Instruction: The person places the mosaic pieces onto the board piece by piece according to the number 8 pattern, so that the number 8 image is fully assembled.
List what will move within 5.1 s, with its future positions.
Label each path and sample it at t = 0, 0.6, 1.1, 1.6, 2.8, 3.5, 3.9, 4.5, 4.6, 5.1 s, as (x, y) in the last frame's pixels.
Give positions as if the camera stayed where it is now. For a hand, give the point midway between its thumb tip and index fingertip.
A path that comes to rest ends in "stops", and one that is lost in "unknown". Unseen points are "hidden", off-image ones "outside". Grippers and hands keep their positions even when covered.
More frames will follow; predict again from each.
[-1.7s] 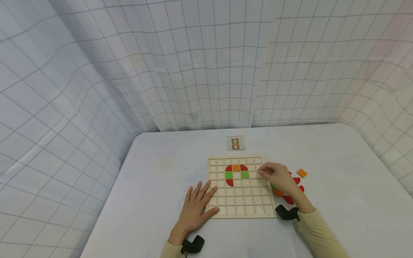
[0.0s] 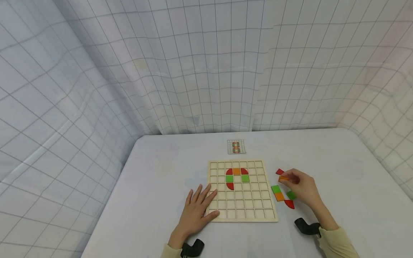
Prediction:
orange square tile: (283, 178) (250, 182) (238, 186) stops
red quarter-circle tile: (288, 176) (288, 176) (288, 176) (288, 176) hidden (287, 177) (281, 175) (248, 186) stops
right hand: (274, 180) (245, 181) (232, 184) (232, 185) (276, 173) (280, 179) (271, 176) (242, 183) stops

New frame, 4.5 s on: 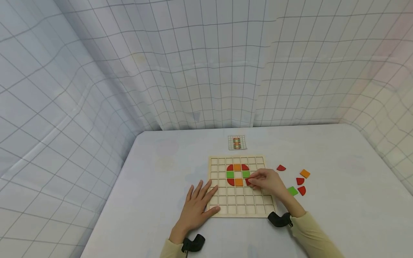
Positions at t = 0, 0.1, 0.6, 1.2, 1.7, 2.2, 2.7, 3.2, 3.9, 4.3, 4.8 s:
red quarter-circle tile: (281, 168) (281, 168) (281, 168) (281, 168) (282, 167) (282, 172) (285, 173) (267, 172) (231, 189) stops
right hand: (243, 180) (241, 180) (242, 181) (253, 173) (272, 166) (272, 175) (273, 176) (256, 174) (225, 189) stops

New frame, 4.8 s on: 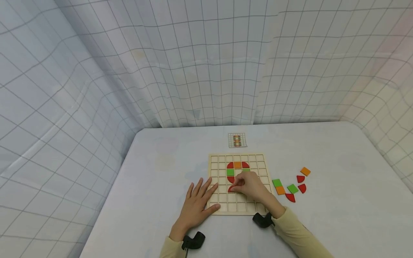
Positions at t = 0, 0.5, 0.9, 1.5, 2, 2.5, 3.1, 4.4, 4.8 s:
orange square tile: (280, 191) (280, 191) (280, 190) (280, 190) (281, 190) (281, 190) (267, 186) (239, 188) (239, 188)
right hand: (225, 189) (228, 190) (247, 182) (273, 191) (273, 192) (274, 190) (263, 189) (234, 189) (234, 189)

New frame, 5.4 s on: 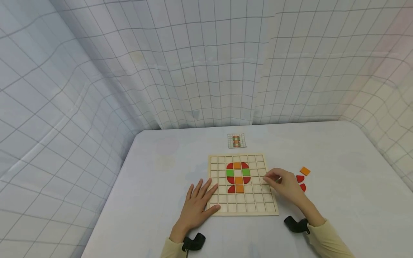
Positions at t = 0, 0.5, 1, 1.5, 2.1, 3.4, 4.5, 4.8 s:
red quarter-circle tile: (303, 187) (303, 187) (301, 186) (298, 184) (287, 178) (275, 175) (248, 189) (247, 189)
right hand: (258, 179) (288, 177) (295, 189) (292, 187) (290, 186) (266, 177) (240, 188) (242, 191)

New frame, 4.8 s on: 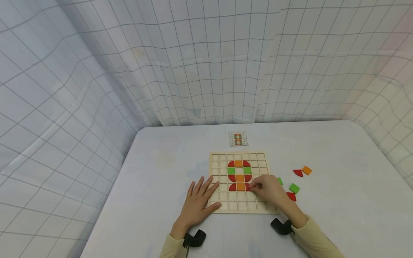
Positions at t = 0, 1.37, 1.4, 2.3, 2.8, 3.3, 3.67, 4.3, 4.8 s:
green square tile: (280, 181) (280, 182) (281, 182) (268, 184) (243, 196) (233, 196) stops
right hand: (243, 189) (271, 183) (271, 184) (262, 185) (238, 196) (226, 196) (226, 195) (227, 197) (234, 199)

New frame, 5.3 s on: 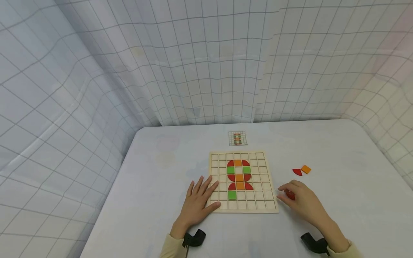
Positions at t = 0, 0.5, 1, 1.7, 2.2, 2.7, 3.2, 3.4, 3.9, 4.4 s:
red quarter-circle tile: (291, 195) (291, 195) (291, 195) (290, 195) (284, 195) (243, 203) (231, 204) stops
right hand: (270, 196) (285, 201) (284, 201) (282, 197) (276, 198) (237, 204) (225, 205) stops

